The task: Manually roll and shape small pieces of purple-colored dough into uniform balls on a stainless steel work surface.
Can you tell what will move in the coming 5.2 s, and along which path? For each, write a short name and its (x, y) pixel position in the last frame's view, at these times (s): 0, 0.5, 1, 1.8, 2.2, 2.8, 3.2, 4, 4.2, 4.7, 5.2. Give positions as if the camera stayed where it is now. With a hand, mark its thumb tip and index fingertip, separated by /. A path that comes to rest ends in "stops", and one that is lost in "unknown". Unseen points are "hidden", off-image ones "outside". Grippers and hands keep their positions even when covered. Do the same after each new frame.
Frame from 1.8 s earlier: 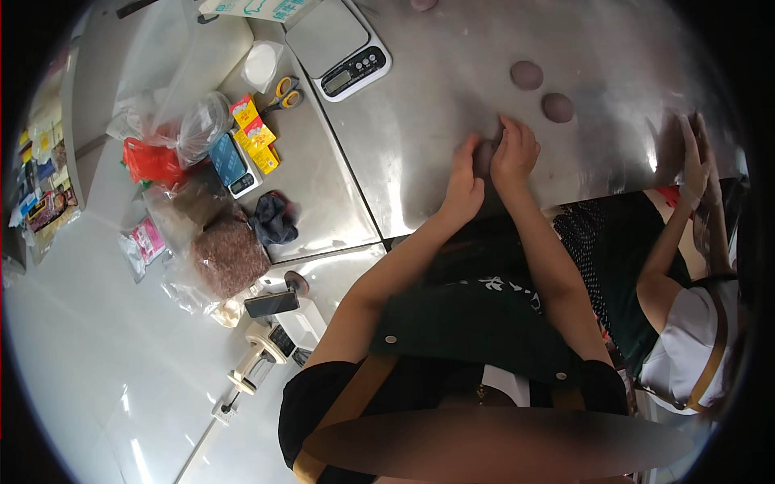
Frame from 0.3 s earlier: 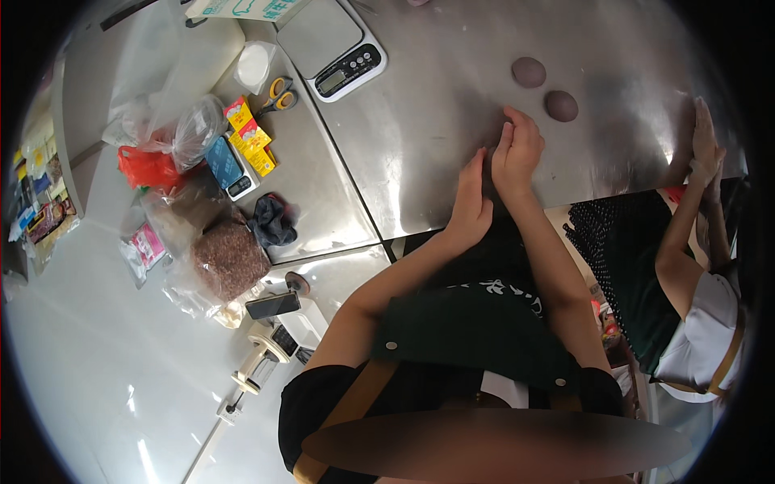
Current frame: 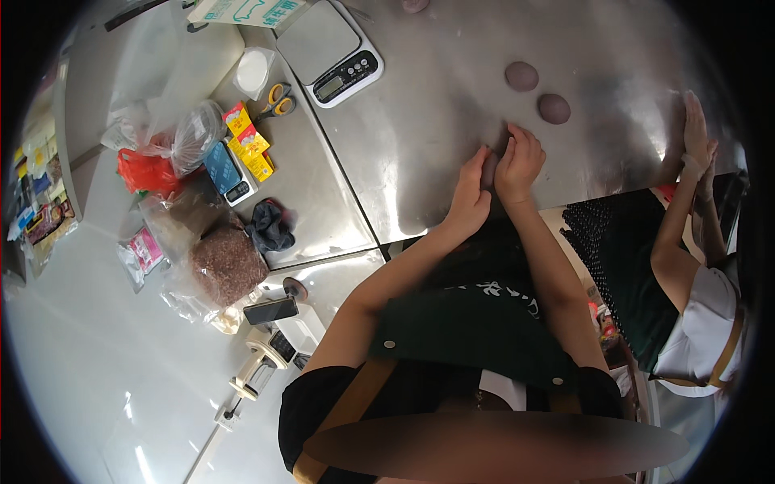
smooth purple dough ball: (489, 169) (478, 151) (485, 158) (486, 153) (481, 152) (481, 156) (484, 145) (483, 153) (486, 163) (482, 157) (488, 164)
left hand: (481, 193)/(482, 147) (471, 183)/(464, 135) (475, 192)/(470, 145) (477, 186)/(478, 138) (475, 185)/(471, 137) (473, 178)/(474, 134) (476, 180)/(475, 132) (474, 179)/(473, 134) (478, 186)/(479, 141) (475, 187)/(472, 141) (480, 189)/(479, 146)
right hand: (509, 137)/(511, 121) (495, 113)/(496, 101) (502, 125)/(503, 112) (510, 126)/(510, 110) (504, 126)/(504, 110) (502, 125)/(503, 113) (505, 107)/(501, 96) (504, 121)/(502, 111) (503, 122)/(501, 111) (503, 122)/(504, 111) (513, 128)/(511, 117)

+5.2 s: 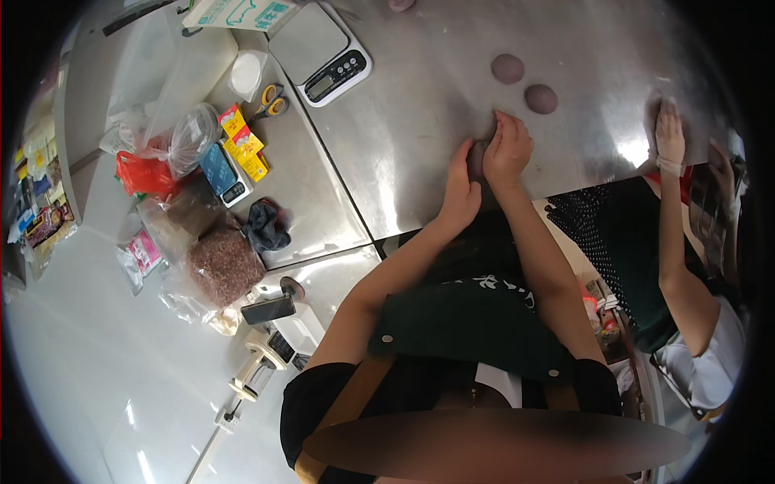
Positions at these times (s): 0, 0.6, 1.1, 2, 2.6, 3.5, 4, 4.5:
smooth purple dough ball: (477, 160) (478, 148) (477, 161) (484, 176) (491, 159) (499, 157) (497, 163) (501, 182)
left hand: (471, 186)/(468, 143) (474, 180)/(469, 136) (473, 189)/(471, 145) (479, 205)/(477, 160) (494, 180)/(485, 141) (451, 158)/(497, 117) (446, 166)/(483, 112) (455, 186)/(487, 118)
right hand: (501, 124)/(498, 113) (497, 109)/(494, 98) (495, 114)/(492, 103) (500, 132)/(497, 119) (515, 153)/(513, 140) (494, 160)/(486, 111) (503, 169)/(497, 107) (541, 200)/(513, 115)

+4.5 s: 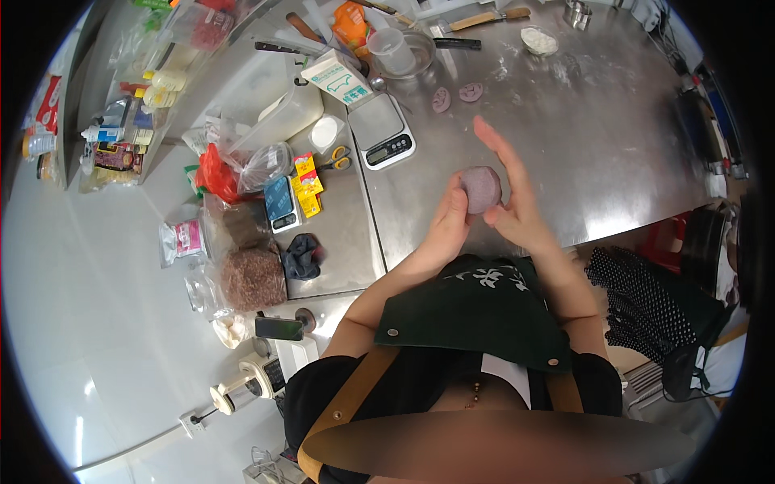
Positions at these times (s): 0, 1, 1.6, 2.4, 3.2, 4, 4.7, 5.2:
smooth purple dough ball: (480, 189) (484, 188) (497, 197) (493, 183) (489, 195) (492, 187) (501, 176) (499, 176)
left hand: (455, 191)/(479, 168) (463, 184)/(499, 180) (471, 186)/(504, 197) (467, 173)/(499, 168) (462, 181)/(496, 178) (490, 201)/(484, 174) (491, 180)/(494, 164) (489, 175)/(492, 164)
right hand: (492, 178)/(481, 147) (488, 174)/(472, 156) (490, 207)/(496, 171) (488, 182)/(491, 152) (487, 189)/(481, 169) (495, 194)/(498, 178) (502, 184)/(513, 164) (509, 173)/(512, 156)

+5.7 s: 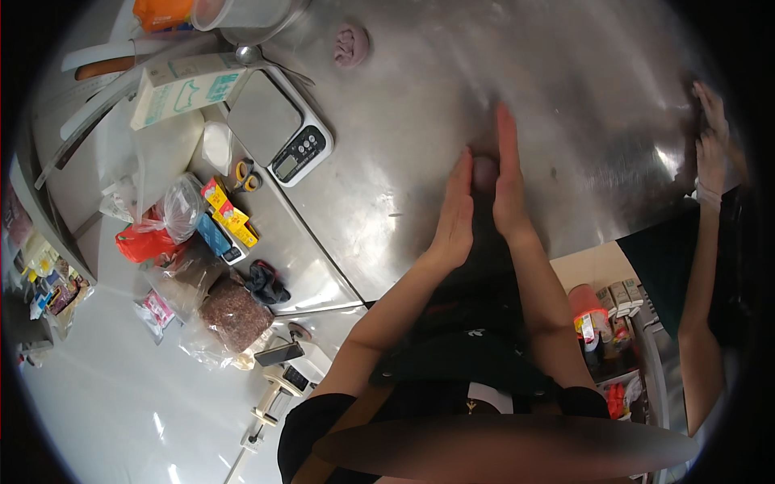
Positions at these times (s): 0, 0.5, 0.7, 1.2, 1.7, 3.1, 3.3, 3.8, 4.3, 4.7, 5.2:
smooth purple dough ball: (484, 174) (491, 180) (482, 181) (475, 170) (484, 166) (485, 180) (491, 176) (493, 178) (488, 183) stops
left hand: (468, 191)/(463, 146) (482, 202)/(479, 154) (465, 203)/(463, 158) (459, 178)/(463, 139) (477, 181)/(477, 136) (473, 192)/(469, 149) (481, 199)/(477, 152) (482, 190)/(478, 146) (478, 199)/(473, 153) (490, 204)/(487, 156) (483, 197)/(479, 151)
right hand: (512, 180)/(512, 116) (509, 193)/(510, 129) (506, 203)/(510, 139) (498, 199)/(511, 135) (493, 196)/(499, 134) (512, 195)/(513, 128) (511, 193)/(510, 128) (509, 204)/(510, 140) (521, 204)/(521, 138) unknown

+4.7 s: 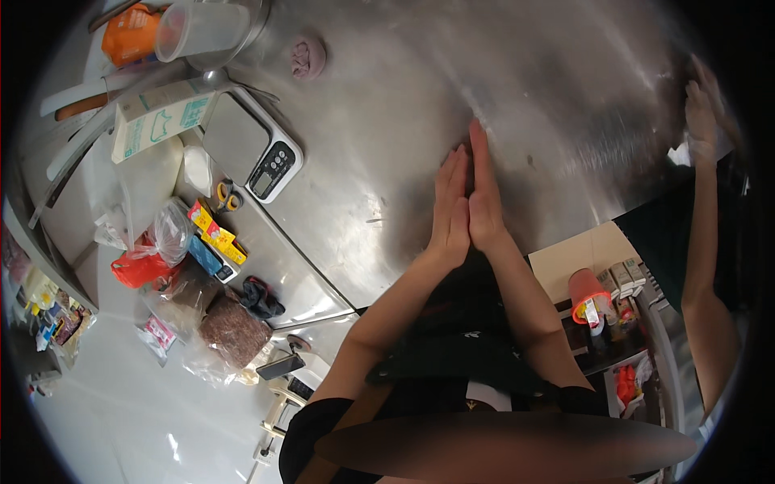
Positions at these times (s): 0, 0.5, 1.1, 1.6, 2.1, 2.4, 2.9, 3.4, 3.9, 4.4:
smooth purple dough ball: (470, 177) (463, 177) (456, 156) (458, 160) (459, 157) (460, 157) (465, 160) (461, 164) (467, 158) (472, 167)
left hand: (465, 196)/(459, 148) (457, 189)/(450, 144) (460, 172)/(448, 126) (445, 171)/(446, 130) (450, 182)/(441, 134) (455, 184)/(444, 136) (460, 187)/(448, 137) (437, 179)/(425, 136) (456, 186)/(445, 140) (466, 186)/(457, 138)

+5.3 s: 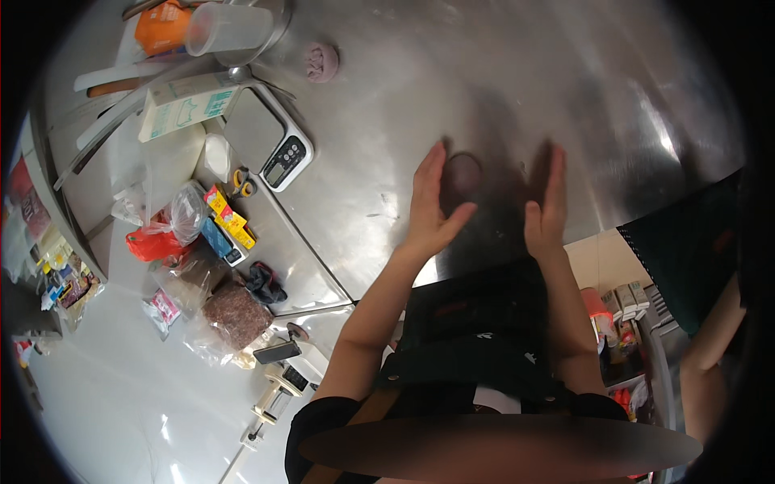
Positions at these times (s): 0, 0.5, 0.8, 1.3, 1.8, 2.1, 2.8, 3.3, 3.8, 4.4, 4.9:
smooth purple dough ball: (461, 173) (460, 167) (473, 146) (472, 119) stops
wrinkled purple dough piece: (321, 63) (321, 63) (321, 63) (324, 57) (327, 53) (349, 80) (417, 181) (413, 211) (367, 184) (427, 178) (433, 184)
left hand: (471, 201)/(445, 147) (466, 184)/(460, 146) (470, 161)/(466, 127) (367, 55)/(317, 38) (343, 56)/(321, 39) (357, 84)/(338, 63) (429, 199)/(423, 172) (425, 221)/(410, 198) (384, 192)/(364, 166) (435, 197)/(421, 162) (437, 213)/(431, 172)
right hand: (527, 200)/(557, 152) (532, 198)/(557, 172) (524, 194)/(549, 170) (521, 188)/(546, 167) unknown

